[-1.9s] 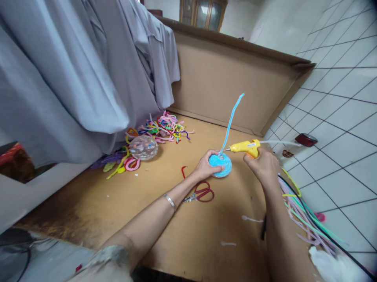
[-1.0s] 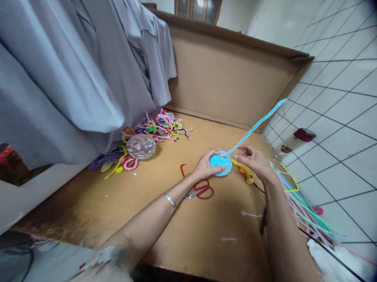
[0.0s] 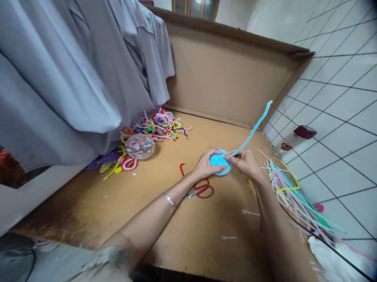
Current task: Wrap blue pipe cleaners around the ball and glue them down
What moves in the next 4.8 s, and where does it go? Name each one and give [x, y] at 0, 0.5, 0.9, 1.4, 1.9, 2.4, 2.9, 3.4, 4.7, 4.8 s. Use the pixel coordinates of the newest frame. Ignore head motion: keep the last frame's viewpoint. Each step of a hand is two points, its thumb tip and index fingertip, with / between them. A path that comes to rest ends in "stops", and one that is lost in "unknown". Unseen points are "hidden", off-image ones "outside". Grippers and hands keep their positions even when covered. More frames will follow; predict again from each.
left hand: [225, 169]/[222, 155] [225, 169]/[222, 155] [225, 169]/[222, 156] [226, 169]/[222, 155] [222, 163]/[222, 155] [219, 156]/[221, 155] stops

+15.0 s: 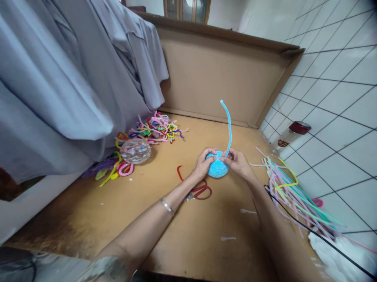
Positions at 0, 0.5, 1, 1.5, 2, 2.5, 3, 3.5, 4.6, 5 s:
left hand: [214, 158]/[215, 155] [215, 159]/[215, 155] [213, 158]/[217, 155] [215, 156]/[218, 157] [214, 158]/[220, 157] [215, 158]/[219, 159] [215, 159]/[219, 159] [223, 165]/[219, 157] [221, 168]/[219, 156] [223, 172]/[220, 154]

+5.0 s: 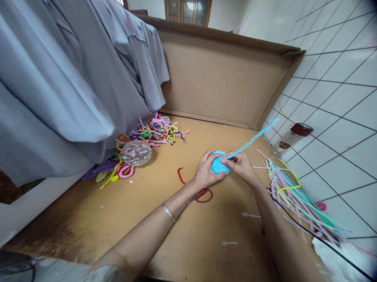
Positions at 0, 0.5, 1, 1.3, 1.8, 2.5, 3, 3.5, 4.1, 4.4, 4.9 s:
left hand: [224, 175]/[221, 156] [226, 177]/[224, 157] [222, 176]/[222, 157] [221, 175]/[222, 157] [220, 175]/[221, 157] [224, 174]/[222, 158] [224, 175]/[223, 158] [224, 175]/[223, 158] [224, 175]/[223, 159] [226, 176]/[223, 158] [219, 164]/[211, 151]
right hand: [220, 161]/[221, 160] [222, 156]/[223, 160] [228, 152]/[224, 155] [226, 156]/[220, 158] [227, 157]/[220, 156] [222, 157]/[222, 157] [223, 160]/[224, 160] [223, 162]/[224, 162] [221, 158]/[224, 159] [221, 157]/[223, 161] [238, 164]/[248, 169]

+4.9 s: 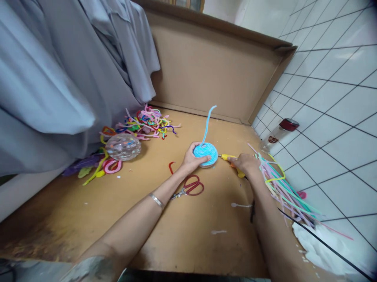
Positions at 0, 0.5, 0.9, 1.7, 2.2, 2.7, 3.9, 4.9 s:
yellow hot glue gun: [234, 163] [237, 149] [233, 139] [226, 140] stops
left hand: [210, 158]/[203, 145] [210, 159]/[202, 146] [212, 162]/[205, 147] [212, 164]/[207, 147] [213, 164]/[208, 147] stops
right hand: [229, 158]/[238, 163] [235, 152]/[244, 152] [235, 146]/[241, 145] [231, 147]/[235, 145] stops

